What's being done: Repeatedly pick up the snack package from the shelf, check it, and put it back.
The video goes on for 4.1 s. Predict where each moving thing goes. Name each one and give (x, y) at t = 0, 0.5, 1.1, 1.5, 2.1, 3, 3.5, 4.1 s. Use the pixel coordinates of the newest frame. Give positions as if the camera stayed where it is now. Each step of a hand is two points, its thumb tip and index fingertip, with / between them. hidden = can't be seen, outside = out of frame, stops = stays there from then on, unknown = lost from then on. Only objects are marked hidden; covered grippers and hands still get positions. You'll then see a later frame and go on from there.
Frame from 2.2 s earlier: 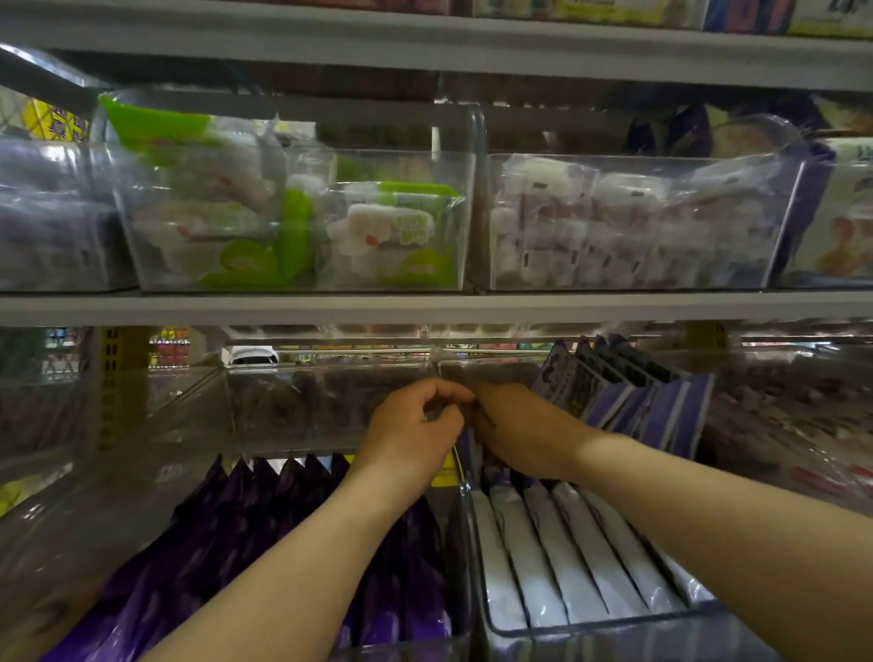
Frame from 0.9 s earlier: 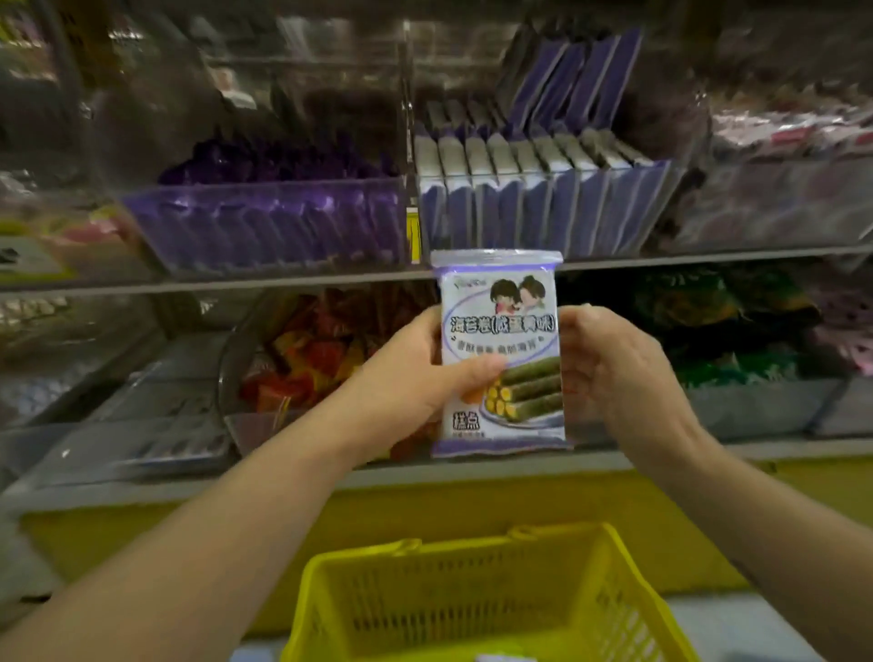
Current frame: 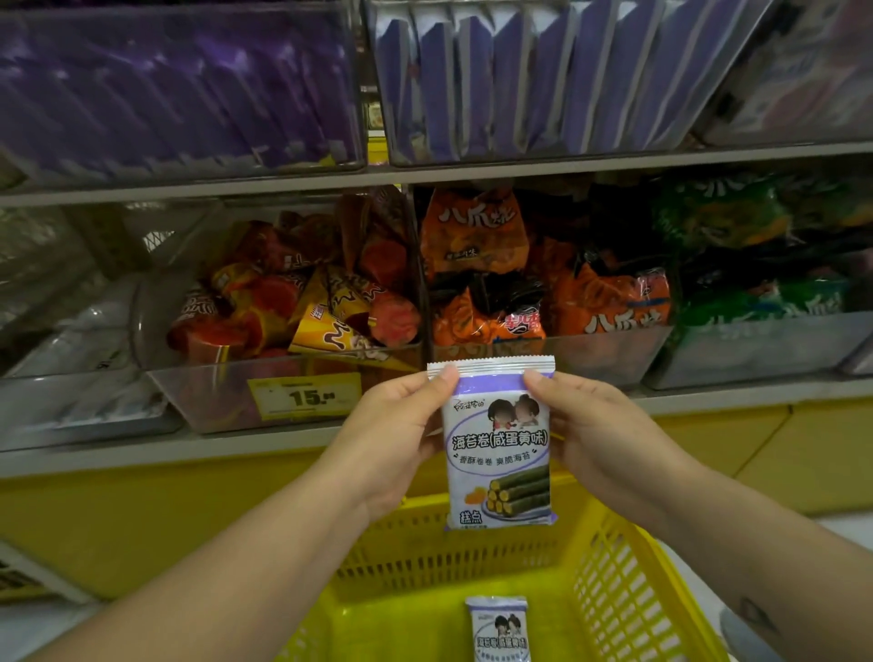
purple and white seaweed roll snack packet: (496, 444) (515, 457) (511, 404) (514, 379) (509, 409) (465, 340) (470, 341) (512, 308)
left hand: (459, 371)/(483, 384) (451, 359)/(489, 370) (480, 412)/(507, 401) (465, 390)/(465, 333) (507, 404)/(495, 332) (425, 336)/(432, 303) (483, 425)/(420, 278) (508, 410)/(423, 257)
right hand: (523, 374)/(483, 391) (546, 346)/(504, 370) (522, 399)/(480, 410) (527, 382)/(486, 369) (539, 349)/(543, 302) (545, 379)/(523, 331) (557, 358)/(519, 344) (549, 368)/(503, 349)

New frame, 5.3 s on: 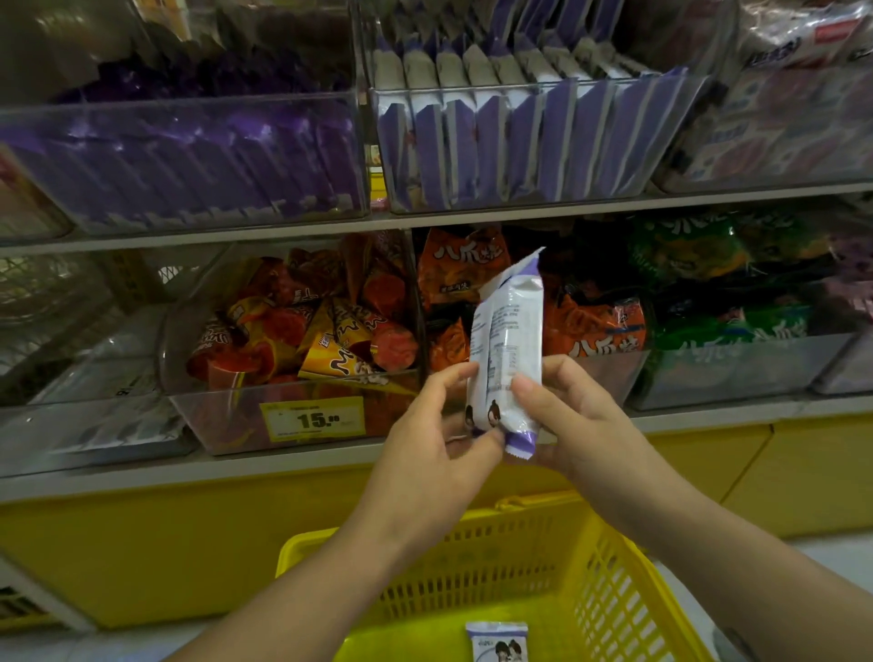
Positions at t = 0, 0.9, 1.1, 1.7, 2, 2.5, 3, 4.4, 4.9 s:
purple and white seaweed roll snack packet: (506, 355) (472, 397) (476, 399) (466, 201) outside outside (400, 17) hidden hidden
purple and white seaweed roll snack packet: hidden hidden hidden hidden hidden hidden hidden (415, 18) outside
left hand: (507, 433)/(492, 366) (437, 389)/(450, 383) (446, 374)/(454, 387) (487, 238)/(423, 105) outside outside outside outside outside
right hand: (515, 385)/(499, 379) (484, 434)/(474, 425) (482, 431)/(470, 422) (451, 359)/(446, 159) outside outside outside outside outside

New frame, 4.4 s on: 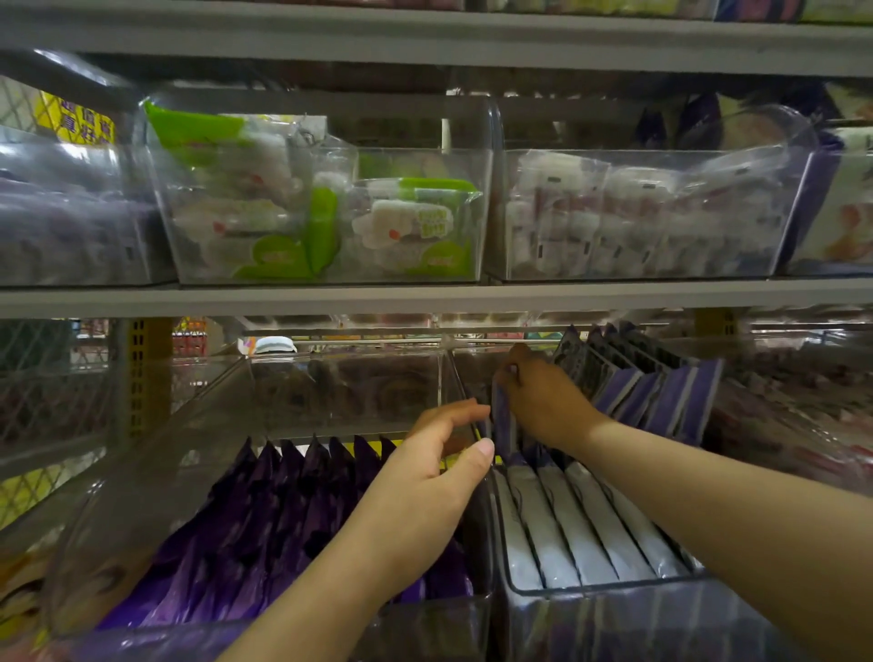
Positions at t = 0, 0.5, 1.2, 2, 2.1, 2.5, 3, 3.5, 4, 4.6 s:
purple and white seaweed roll snack packet: (505, 416) (581, 402) outside outside outside outside outside outside outside outside
left hand: (489, 435)/(502, 404) (490, 437)/(508, 421) outside outside outside outside outside outside outside outside
right hand: (497, 367)/(501, 375) (623, 344)/(624, 352) outside outside outside outside outside outside outside outside

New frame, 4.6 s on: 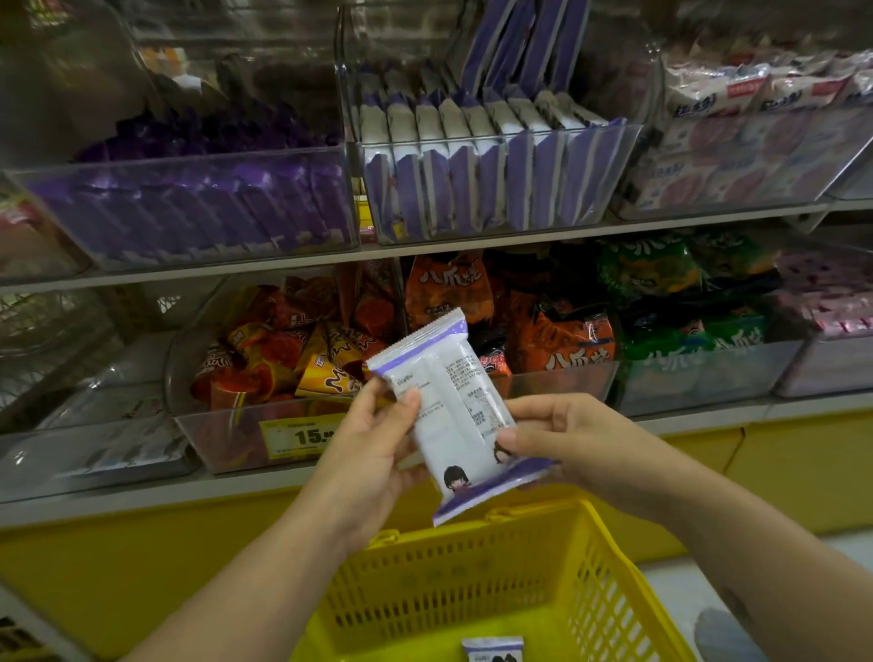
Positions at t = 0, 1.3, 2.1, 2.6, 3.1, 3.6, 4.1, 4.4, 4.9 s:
purple and white seaweed roll snack packet: (456, 415) (484, 356) (473, 411) (467, 428) (469, 395) (444, 118) (426, 10) (397, 43) (379, 44)
left hand: (423, 397)/(425, 368) (477, 434)/(439, 426) (453, 447)/(458, 393) (437, 404)/(450, 429) (459, 426)/(432, 360) (523, 129)/(466, 48) (365, 79)/(376, 51) (363, 54)/(373, 36) (355, 58)/(371, 36)
right hand: (491, 439)/(468, 419) (500, 418)/(470, 390) (473, 437)/(470, 422) (476, 453)/(458, 435) (514, 409)/(520, 359) (457, 237)/(428, 73) (415, 28)/outside (385, 48)/(387, 9) (370, 52)/(371, 63)

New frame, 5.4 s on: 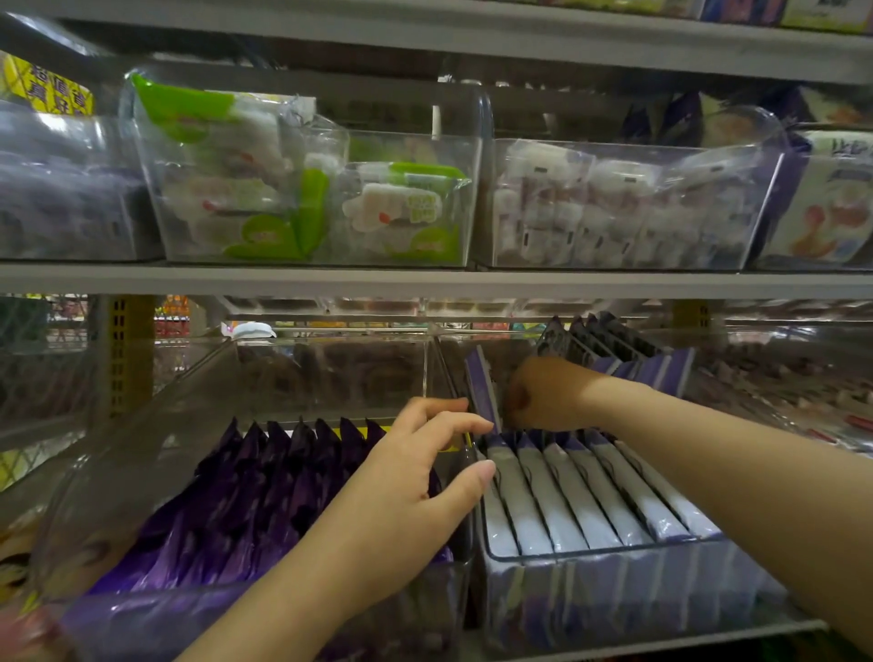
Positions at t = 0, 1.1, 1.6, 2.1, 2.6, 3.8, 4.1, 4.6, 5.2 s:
purple and white seaweed roll snack packet: hidden (511, 411) (517, 387) (625, 376) outside outside outside outside outside
left hand: (501, 468)/(508, 426) (499, 460)/(508, 419) (507, 410)/(502, 402) (512, 397)/(518, 384) outside/(695, 630) outside outside outside outside
right hand: (504, 418)/(518, 429) (522, 374)/(483, 348) (537, 349)/(516, 333) (708, 325)/(697, 326) outside outside outside outside outside

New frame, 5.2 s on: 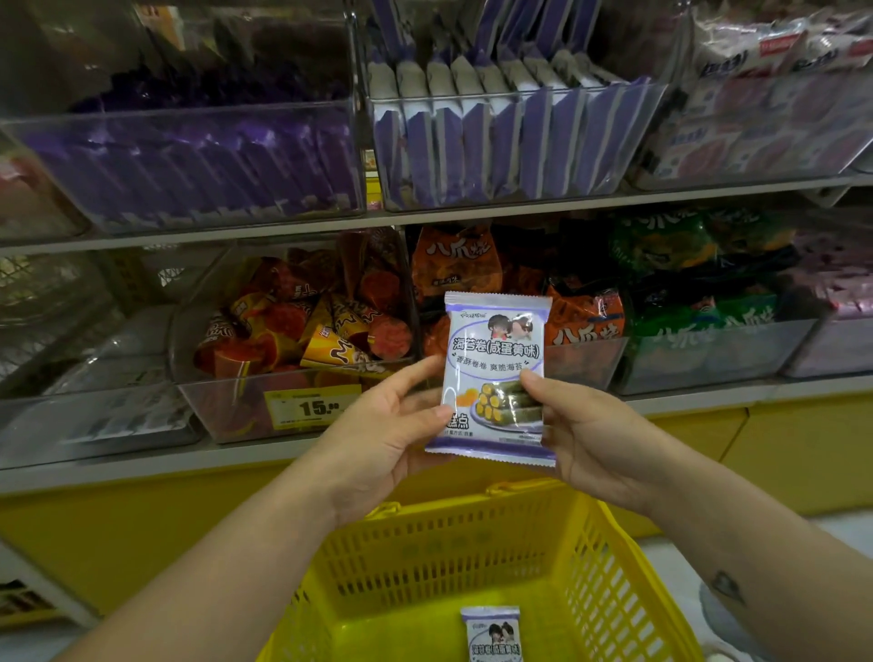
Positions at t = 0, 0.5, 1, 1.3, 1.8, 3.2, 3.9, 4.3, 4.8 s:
purple and white seaweed roll snack packet: (494, 378) (472, 400) (472, 390) (490, 403) (453, 375) (471, 364) (461, 389) (460, 395) (493, 324)
left hand: (460, 417)/(457, 359) (479, 400)/(502, 373) (452, 390)/(429, 316) (459, 396)/(433, 325) (422, 374)/(418, 333) (461, 398)/(407, 305) (475, 428)/(466, 351) (432, 376)/(460, 376) (482, 356)/(448, 268)
right hand: (517, 378)/(476, 387) (491, 391)/(493, 400) (476, 414)/(517, 296) (484, 424)/(514, 287) (520, 419)/(488, 359) (504, 395)/(491, 362) (476, 409)/(459, 361) (480, 418)/(456, 368) (499, 345)/(525, 255)

